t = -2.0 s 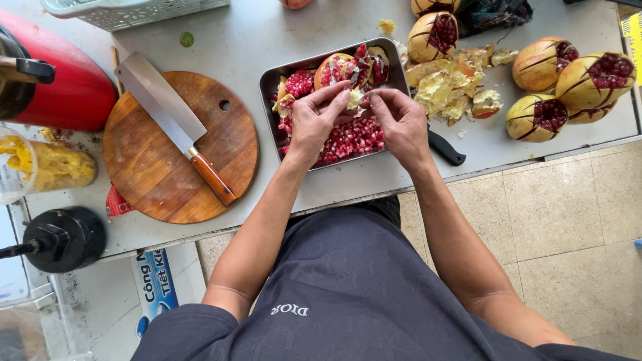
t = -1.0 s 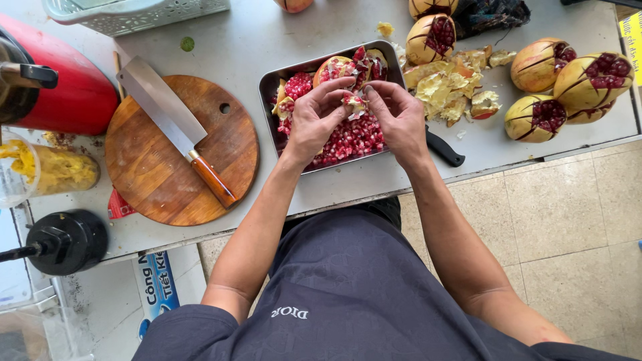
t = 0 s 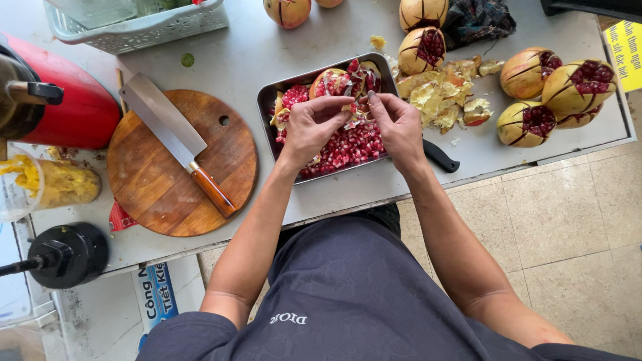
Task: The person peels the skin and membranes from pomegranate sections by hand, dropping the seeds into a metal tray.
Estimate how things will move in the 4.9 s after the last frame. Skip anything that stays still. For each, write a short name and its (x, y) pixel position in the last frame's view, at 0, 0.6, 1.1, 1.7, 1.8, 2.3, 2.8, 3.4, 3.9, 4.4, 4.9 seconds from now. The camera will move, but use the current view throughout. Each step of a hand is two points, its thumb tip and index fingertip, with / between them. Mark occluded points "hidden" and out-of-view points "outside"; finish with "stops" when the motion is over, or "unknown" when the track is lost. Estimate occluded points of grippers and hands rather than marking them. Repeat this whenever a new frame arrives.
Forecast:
small pomegranate piece with pale pith: (352, 111) (350, 117) (388, 92) hidden hidden hidden hidden hidden hidden hidden hidden
pomegranate section with rind and membrane: hidden hidden hidden (347, 119) (345, 113) (339, 109) (339, 109) (339, 106) (340, 108) (345, 106) (346, 118)
strip of yellow pomegranate rind: hidden hidden hidden hidden hidden hidden hidden hidden hidden (372, 102) (395, 86)
left hand: (349, 114)/(352, 99) (349, 117)/(349, 105) (346, 106)/(347, 94) (357, 128)/(351, 105) (350, 127)/(347, 101) (339, 105)/(345, 98) (347, 109)/(346, 96) (333, 95)/(342, 93) (335, 95)/(343, 92) (359, 106)/(359, 91) (357, 131)/(367, 90)
right hand: (370, 99)/(361, 100) (368, 101)/(356, 108) (398, 92)/(393, 85) (372, 107)/(372, 97) (368, 105)/(367, 99) (363, 101)/(353, 108) (362, 101)/(359, 92) (361, 106)/(353, 98) (358, 106)/(353, 94) (363, 101)/(359, 100) (413, 79)/(410, 79)

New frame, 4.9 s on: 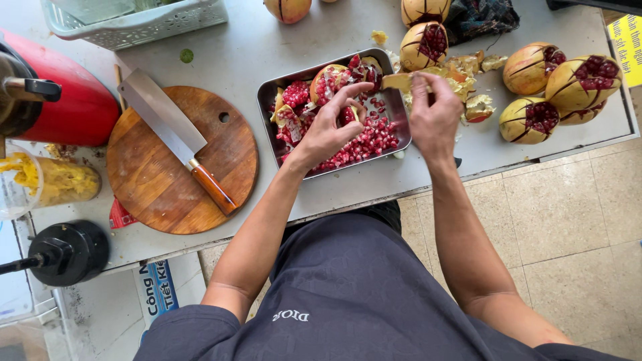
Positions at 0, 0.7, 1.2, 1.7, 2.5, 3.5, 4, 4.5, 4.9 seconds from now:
pomegranate section with rind and membrane: (348, 115) (349, 108) (355, 109) (358, 98) (348, 102) (355, 101) stops
left hand: (360, 128)/(369, 87) (345, 99)/(355, 103) (344, 101)/(358, 97) (349, 99)/(356, 88) (349, 112)/(349, 89) (349, 114)/(346, 89) (349, 109)/(350, 93) (346, 104)/(349, 97) (346, 103)/(353, 96)
right hand: (416, 75)/(413, 75) (356, 111)/(359, 99) (398, 86)/(392, 85) (372, 98)/(370, 89) (360, 106)/(360, 99) (372, 96)/(363, 94) (366, 99)/(362, 91) (366, 100)/(360, 91) (362, 104)/(363, 94)

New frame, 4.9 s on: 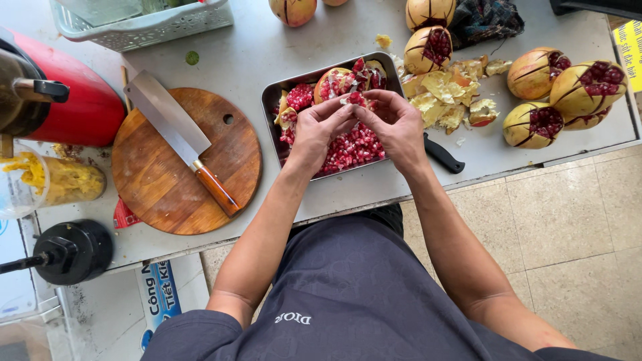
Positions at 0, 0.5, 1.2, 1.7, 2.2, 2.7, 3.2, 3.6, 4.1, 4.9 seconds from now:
pomegranate section with rind and membrane: (354, 100) (357, 101) (354, 102) (355, 107) (354, 109) (355, 113) (352, 108) (348, 104) (347, 104) (351, 119)
right hand: (363, 108)/(364, 97) (362, 110)/(362, 95) (360, 106)/(360, 93) (363, 104)/(359, 94) (359, 106)/(357, 94) (361, 105)/(357, 97) (374, 100)/(357, 98) (356, 109)/(352, 99) stops

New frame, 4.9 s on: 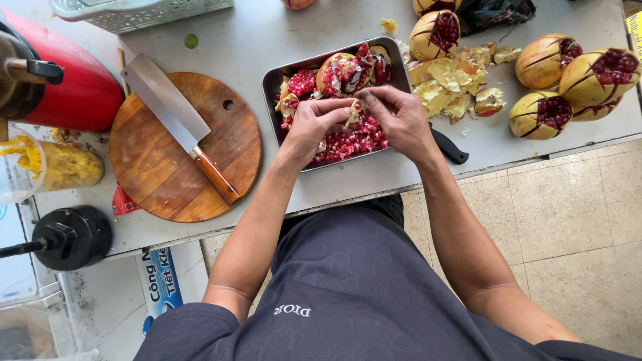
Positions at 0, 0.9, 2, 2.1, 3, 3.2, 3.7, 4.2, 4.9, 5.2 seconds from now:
pomegranate section with rind and membrane: (354, 111) (354, 101) (347, 98) (347, 99) (346, 99) (345, 98) (397, 77) hidden hidden hidden
left hand: (348, 110)/(356, 100) (348, 104)/(354, 100) (342, 103)/(343, 91) (345, 103)/(345, 92) (351, 106)/(350, 93) (349, 105)/(349, 93) (352, 106)/(352, 87) (343, 114)/(343, 115) (327, 97)/(328, 99) (326, 98)/(329, 100)
right hand: (363, 99)/(357, 92) (369, 96)/(369, 81) (363, 100)/(360, 87) (359, 101)/(359, 87) (363, 108)/(357, 93) (367, 111)/(359, 88) (412, 82)/(410, 69) (375, 108)/(371, 98) (379, 102)/(378, 88) (374, 98)/(373, 83)

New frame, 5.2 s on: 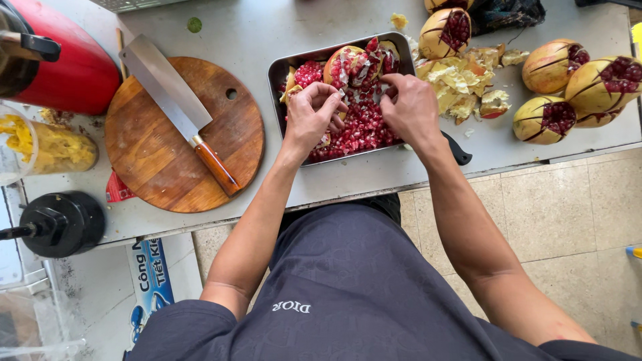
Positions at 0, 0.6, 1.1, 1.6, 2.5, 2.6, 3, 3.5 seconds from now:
left hand: (338, 94)/(341, 96) (366, 82)/(370, 79) (364, 97)/(363, 92) (366, 107)/(365, 106) (358, 106)/(355, 105) (358, 107)/(355, 106) (356, 99)/(354, 97) (358, 94)/(361, 94)
right hand: (386, 96)/(385, 81) (376, 91)/(375, 89) (384, 89)/(387, 90) (389, 113)/(386, 106) (370, 111)/(376, 103) (370, 111)/(374, 105) (370, 115)/(375, 111) (368, 105)/(372, 98)

